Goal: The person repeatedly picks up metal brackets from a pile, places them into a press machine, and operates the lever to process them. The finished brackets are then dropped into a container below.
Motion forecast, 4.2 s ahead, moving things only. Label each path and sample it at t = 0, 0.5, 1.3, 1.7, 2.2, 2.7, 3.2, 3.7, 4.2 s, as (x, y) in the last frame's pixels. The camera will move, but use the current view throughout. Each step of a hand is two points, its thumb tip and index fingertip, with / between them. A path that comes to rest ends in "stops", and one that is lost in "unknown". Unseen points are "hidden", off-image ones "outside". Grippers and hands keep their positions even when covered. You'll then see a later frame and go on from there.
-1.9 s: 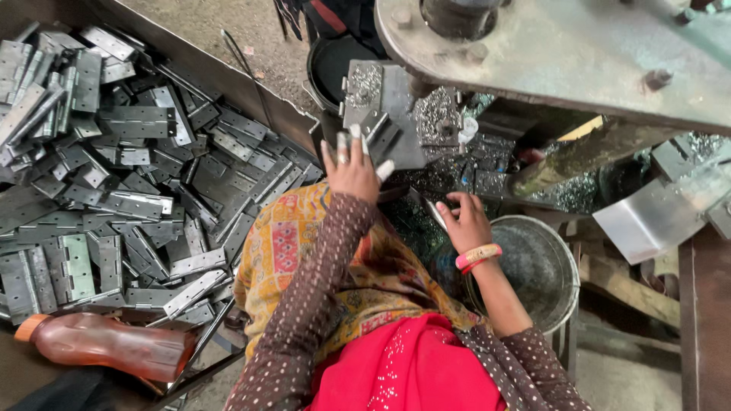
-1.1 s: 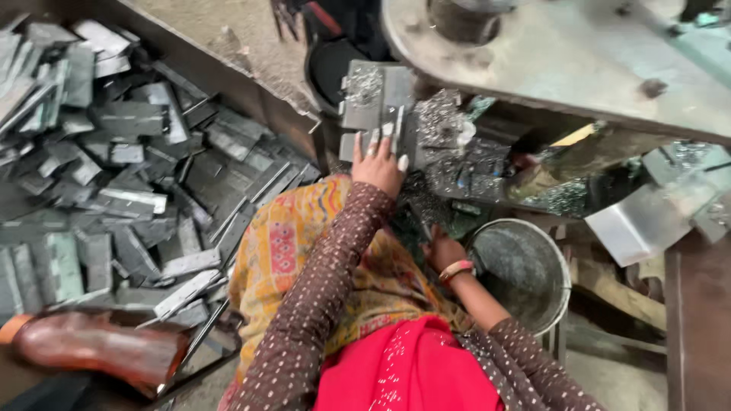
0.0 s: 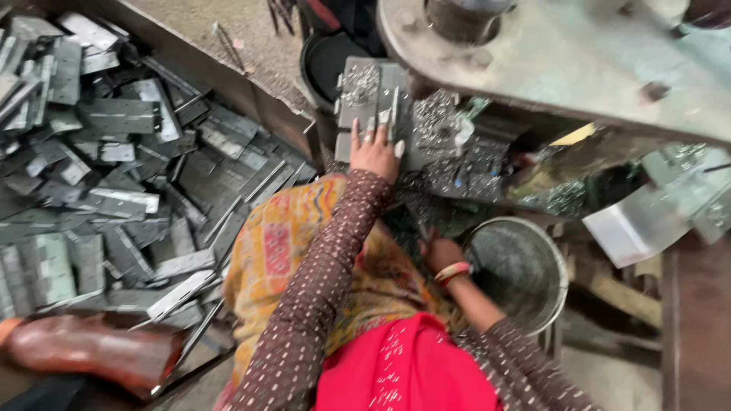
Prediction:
steel butt hinge: (394, 111) (395, 120) (395, 120) (395, 120) (395, 120) (395, 120) (398, 112) (397, 101) (397, 89)
metal press lever handle: (419, 223) (417, 222) (410, 243) (410, 243) (410, 243) (410, 243) (429, 207) (421, 221) (433, 217)
left hand: (399, 145)/(389, 142) (391, 157)/(391, 139) (412, 292)/(415, 247) (334, 271)/(396, 254) (335, 276)/(384, 267) (347, 264)/(414, 247) (403, 175)/(395, 152) (393, 147)/(390, 147) (403, 133)/(388, 140)
right hand: (421, 242)/(435, 229) (418, 242)/(435, 233) (425, 248)/(417, 233) (451, 245)/(430, 231) (461, 237)/(461, 223) (421, 265)/(422, 246) (440, 204)/(453, 186) (428, 241)/(444, 238) (432, 236)/(449, 234)

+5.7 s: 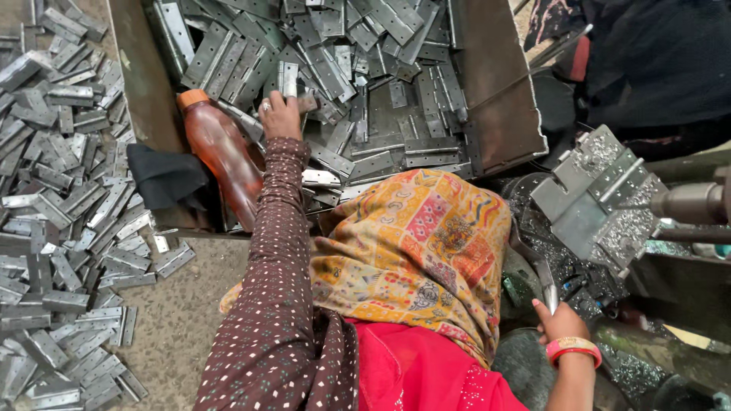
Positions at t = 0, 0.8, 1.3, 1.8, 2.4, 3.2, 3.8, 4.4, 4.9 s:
steel butt hinge: (286, 85) (633, 179) (648, 232) (656, 222) (642, 208) (668, 195) (658, 198) (648, 258) (613, 207)
metal press lever handle: (547, 285) (561, 289) (566, 293) (538, 291) (523, 291) (550, 292) (565, 289) (586, 310) (592, 314)
left hand: (289, 106)/(289, 101) (549, 180)/(554, 162) (569, 249)/(564, 234) (570, 234)/(560, 227) (561, 230)/(555, 219) (586, 219)/(585, 211) (586, 221)/(581, 213) (600, 248)/(600, 237) (562, 199)/(556, 181)
right hand: (536, 302)/(548, 317) (530, 294)/(542, 306) (530, 293)/(541, 305) (508, 295)/(519, 304) (494, 303)/(504, 305) (517, 301)/(530, 309) (544, 295)/(557, 301) (580, 300)/(593, 304) (578, 301)/(588, 304)

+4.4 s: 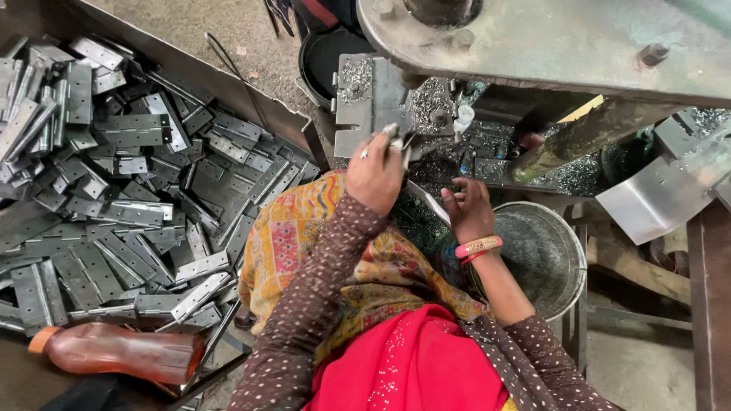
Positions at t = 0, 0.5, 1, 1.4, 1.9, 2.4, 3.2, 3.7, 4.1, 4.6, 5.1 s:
steel butt hinge: (400, 143) (381, 116) (398, 122) (392, 128) (394, 103) (397, 92) (394, 71) (401, 66) stops
steel butt hinge: (126, 260) (126, 260) (126, 260) (126, 260) (126, 260) (126, 260) (126, 260) (126, 260) (126, 264) (157, 245) (346, 123)
metal press lever handle: (432, 204) (438, 203) (436, 206) (424, 225) (429, 215) (435, 206) (430, 210) (448, 189) (449, 194) (449, 190) (444, 196)
left hand: (402, 150)/(394, 144) (365, 135)/(351, 127) (400, 164)/(389, 155) (395, 158)/(386, 153) (398, 136)/(390, 136) (400, 137)/(391, 139) (392, 121)/(387, 123) (291, 171)/(287, 155) (163, 257)/(136, 263) (195, 250)/(178, 250) (350, 159)/(351, 146)
right hand: (444, 189)/(458, 182) (444, 192)/(455, 185) (442, 193)/(451, 190) (421, 232)/(437, 217) (429, 231)/(442, 221) (432, 227)/(450, 218) (431, 226)/(445, 221) (443, 207)/(464, 199) (444, 212)/(464, 199) (441, 207)/(461, 198) (439, 211)/(458, 202)

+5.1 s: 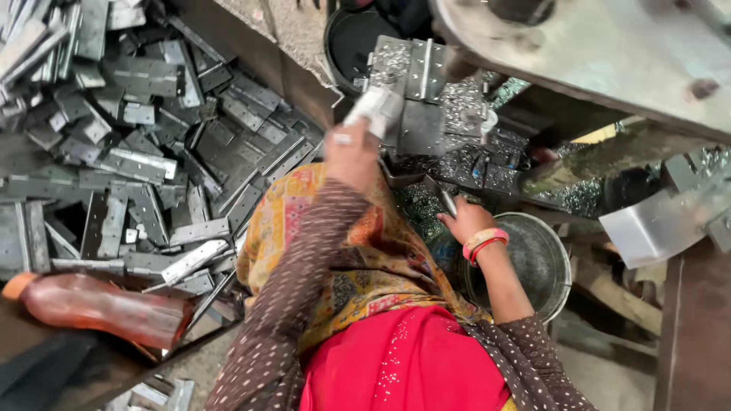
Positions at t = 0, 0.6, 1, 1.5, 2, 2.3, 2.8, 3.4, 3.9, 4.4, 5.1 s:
steel butt hinge: (375, 112) (426, 122) (426, 111) (421, 100) (427, 88) (426, 84) (427, 71) (442, 164) (407, 121) (423, 118) (422, 104)
metal press lever handle: (447, 202) (444, 205) (435, 214) (429, 219) (433, 210) (430, 216) (430, 213) (452, 213) (451, 210) (439, 202) (430, 213)
left hand: (366, 150)/(369, 137) (423, 164)/(414, 159) (417, 162)/(411, 154) (421, 134)/(409, 137) (421, 136)/(412, 139) (420, 137)/(411, 141) (413, 126)/(415, 122) (425, 184)/(427, 173) (407, 143)/(400, 131) (425, 154)/(413, 140) (425, 135)/(411, 129)
right hand: (440, 216)/(459, 210) (436, 220)/(455, 214) (430, 236)/(443, 229) (433, 234)/(444, 226) (434, 230)/(447, 223) (430, 232)/(445, 227) (428, 239)/(440, 232) (457, 202)/(470, 196) (460, 200)/(473, 195) (446, 208)/(462, 201) (430, 233)/(447, 219)

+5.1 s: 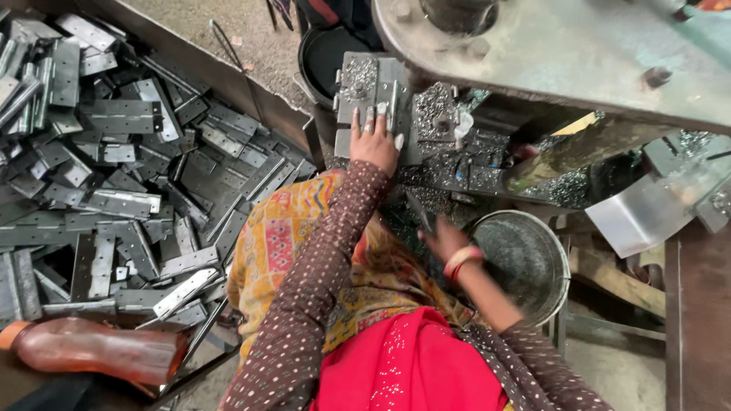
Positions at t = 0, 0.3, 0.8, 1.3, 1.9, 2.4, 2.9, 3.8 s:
steel butt hinge: (394, 106) (393, 105) (396, 82) (393, 74) stops
steel butt hinge: (93, 266) (93, 266) (93, 266) (93, 266) (93, 266) (116, 252) (353, 127) (398, 118)
metal press lever handle: (419, 212) (418, 214) (424, 213) (423, 213) (437, 201) (440, 193) (427, 197) (430, 202)
left hand: (400, 137)/(387, 132) (391, 150)/(384, 147) (396, 137)/(390, 139) (397, 116)/(391, 118) (160, 230)/(148, 227) (126, 260)/(113, 256) (360, 166)/(351, 149) (396, 161)/(390, 156)
right hand: (421, 233)/(437, 217) (419, 236)/(437, 224) (419, 231)/(432, 220) (422, 229)/(437, 221) (433, 221)/(452, 204) (435, 213)/(450, 194) (428, 218)/(444, 205) (426, 224)/(443, 210)

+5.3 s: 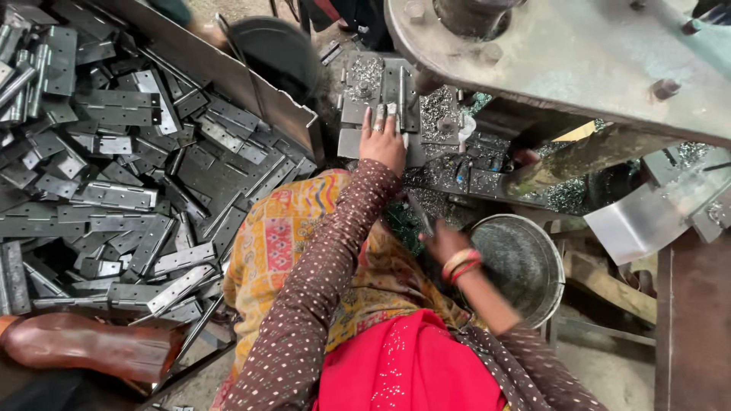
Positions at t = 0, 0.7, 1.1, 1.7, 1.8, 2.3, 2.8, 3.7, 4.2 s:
steel butt hinge: (401, 91) (399, 86) (396, 102) (406, 134) (414, 152) (408, 121) (383, 131) (403, 107) (402, 109)
metal press lever handle: (419, 215) (418, 224) (421, 197) (431, 201) (432, 203) (431, 203) (432, 206) (431, 202) (420, 213)
left hand: (405, 138)/(394, 136) (395, 124)/(390, 126) (396, 163)/(392, 153) (403, 161)/(398, 147) (405, 177)/(403, 162) (404, 144)/(398, 140) (389, 166)/(366, 144) (398, 147)/(392, 140) (401, 146)/(391, 139)
right hand: (422, 234)/(439, 227) (419, 239)/(432, 232) (431, 205)/(446, 196) (440, 201)/(453, 192) (440, 201)/(452, 193) (440, 201)/(453, 193) (439, 202)/(450, 195) (427, 226)/(444, 216) (424, 234)/(439, 222)

